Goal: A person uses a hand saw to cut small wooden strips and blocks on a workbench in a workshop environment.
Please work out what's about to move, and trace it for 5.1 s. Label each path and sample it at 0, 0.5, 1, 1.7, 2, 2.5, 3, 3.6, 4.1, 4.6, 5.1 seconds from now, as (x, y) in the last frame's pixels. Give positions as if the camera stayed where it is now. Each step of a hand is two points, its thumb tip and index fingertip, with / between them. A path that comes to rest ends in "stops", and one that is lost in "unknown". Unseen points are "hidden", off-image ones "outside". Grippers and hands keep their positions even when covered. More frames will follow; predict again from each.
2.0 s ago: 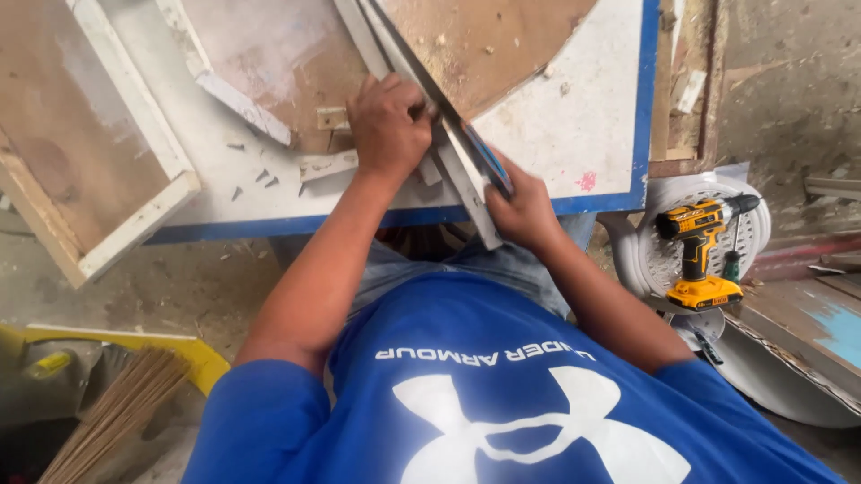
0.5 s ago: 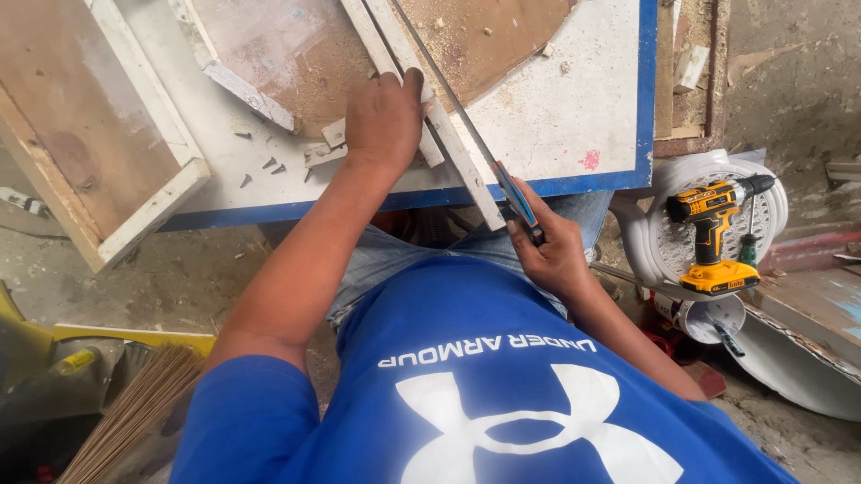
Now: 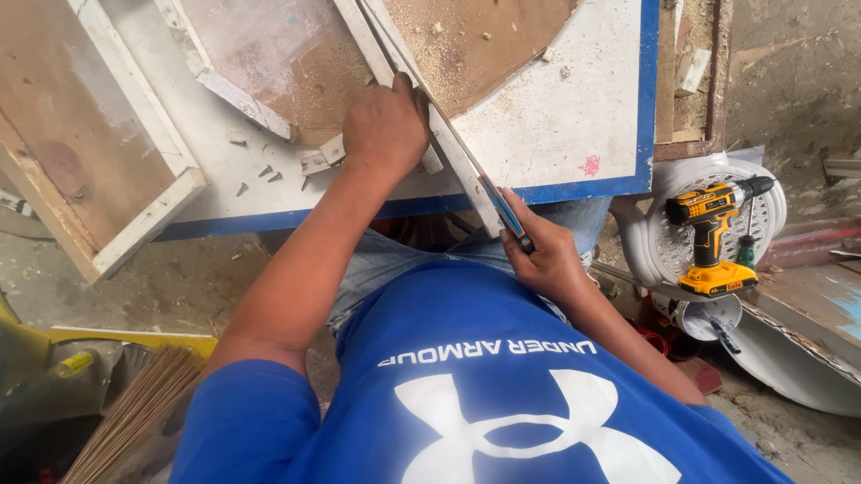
hand saw with blue handle: (464, 151) (473, 167) (439, 120) (461, 153) (439, 104) (460, 136) (443, 105) (464, 109) (458, 128) (449, 107) (478, 91)
short white and tan wooden strip: (352, 145) (353, 144) (351, 145) (350, 146) (349, 149) (348, 145) (349, 146) (375, 118) (381, 129) stops
short white wooden block: (334, 148) hidden hidden hidden hidden hidden hidden (322, 133) (332, 132) (327, 128) (313, 147)
left hand: (422, 89)/(403, 102) (419, 91)/(402, 106) (409, 94)/(401, 100) (420, 99)/(405, 103) (424, 94)/(404, 101) (425, 95)/(405, 101) (423, 94)/(405, 102) (423, 97)/(403, 97) (424, 105)/(402, 103) stops
right hand: (506, 235)/(505, 189) (515, 251)/(510, 203) (485, 203)/(475, 152) (512, 245)/(501, 194) (488, 183)/(474, 139) (509, 222)/(504, 177) (495, 193)/(483, 148) (495, 198)/(492, 151) (485, 215)/(488, 170) (478, 190)/(467, 163) (508, 174)/(512, 129)

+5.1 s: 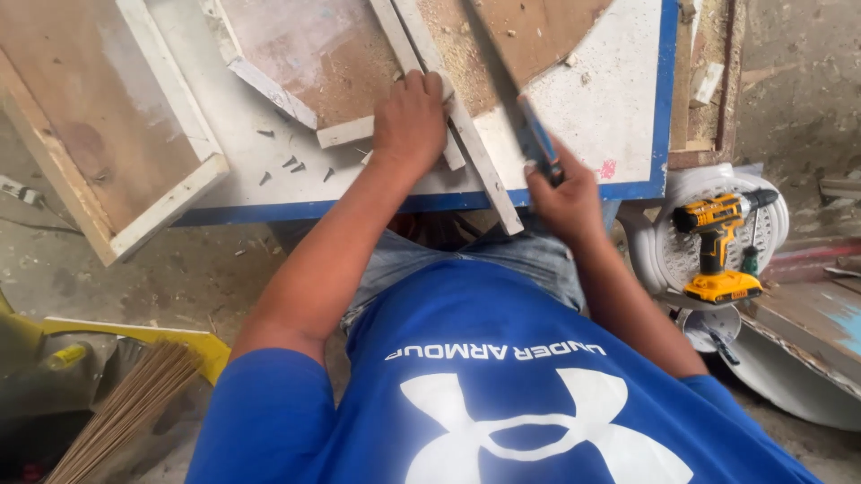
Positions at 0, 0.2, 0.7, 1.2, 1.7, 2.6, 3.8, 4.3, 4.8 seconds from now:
hand saw with blue handle: (511, 87) (572, 61) (571, 91) stops
long white wooden strip: (461, 118) (461, 118) (450, 100) (526, 75) (558, 104) stops
medium white wooden strip: (405, 56) (405, 56) (422, 90) (481, 50) (489, 60) (489, 60) (502, 47) (516, 52) (516, 52)
short white and tan wooden strip: (408, 124) (420, 142) (407, 159) (399, 148) (465, 101) (467, 82) (483, 61) (484, 72) (470, 111)
short white wooden block: (358, 129) (351, 150) (351, 150) (351, 150) (367, 140) stops
left hand: (447, 103)/(428, 92) (451, 115)/(420, 57) (405, 108)/(402, 77) (391, 126)/(383, 96) (385, 135)/(381, 103) (384, 116)/(390, 100) (360, 131)/(395, 119) (361, 134)/(393, 121) (357, 139)/(395, 122)
right hand: (532, 171)/(537, 128) (575, 131)/(591, 90) (439, 158)/(443, 109) (474, 100)/(475, 60) (470, 124)/(460, 97) (466, 104)/(473, 68) (486, 93)/(489, 66) (499, 104)/(494, 78) (476, 131)/(469, 104)

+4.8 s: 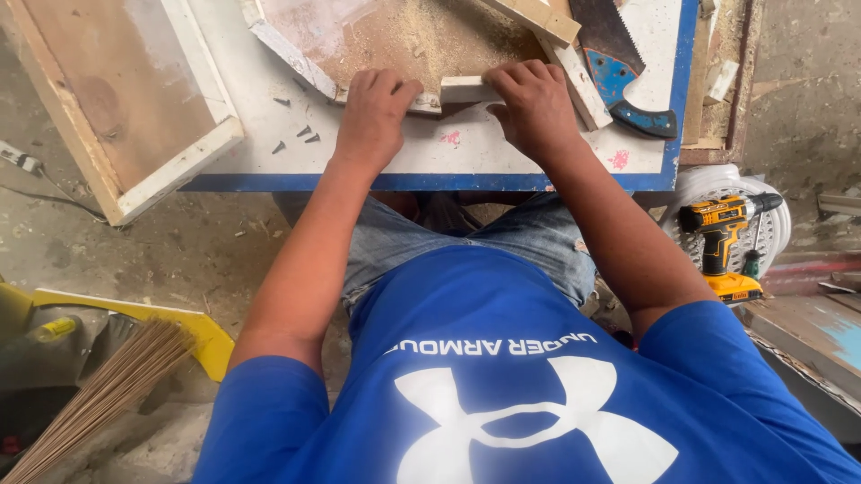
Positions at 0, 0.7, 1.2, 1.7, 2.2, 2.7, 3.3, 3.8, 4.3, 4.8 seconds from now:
left hand: (373, 110)/(412, 95) (376, 109)/(414, 94) (433, 118)/(441, 88) (434, 115)/(437, 87) (435, 114)/(435, 93) (428, 111)/(434, 97) (435, 114)/(435, 98) stops
right hand: (492, 110)/(487, 81) (486, 105)/(474, 82) (486, 112)/(482, 73) (487, 78)/(485, 65) (483, 77)/(479, 67) (491, 96)/(479, 86) (488, 95)/(474, 86) (487, 96)/(474, 85) (487, 97)/(472, 85) (494, 99)/(473, 84)

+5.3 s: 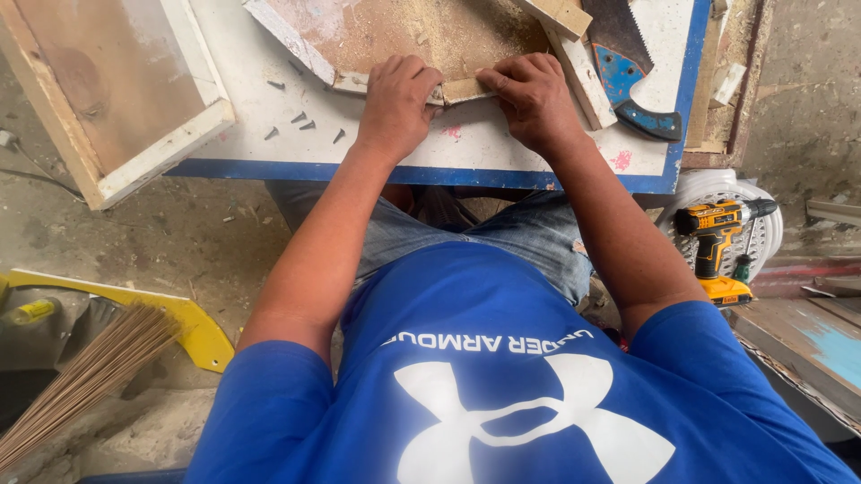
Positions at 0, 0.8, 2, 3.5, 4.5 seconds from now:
left hand: (438, 111)/(437, 86) (439, 110)/(438, 85) (411, 96)/(435, 85) (415, 100)/(433, 87) (442, 107)/(435, 88)
right hand: (504, 95)/(477, 76) (499, 90)/(478, 75) (494, 78)/(487, 75) (482, 68)/(480, 77) (485, 74)/(477, 76)

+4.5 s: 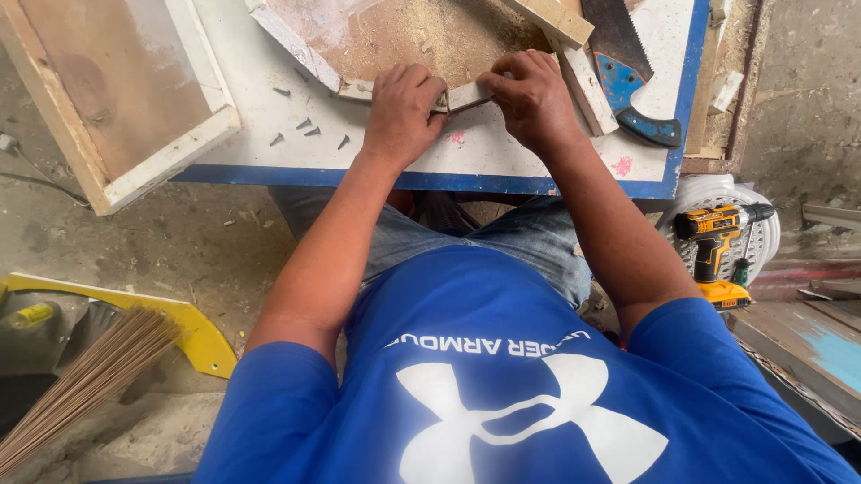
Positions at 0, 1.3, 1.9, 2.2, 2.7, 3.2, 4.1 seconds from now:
right hand: (489, 83)/(481, 85) (491, 83)/(481, 82) (492, 83)/(481, 82) (494, 83)/(481, 80) (492, 82)/(481, 81) (491, 81)/(481, 81) (468, 148)/(460, 141)

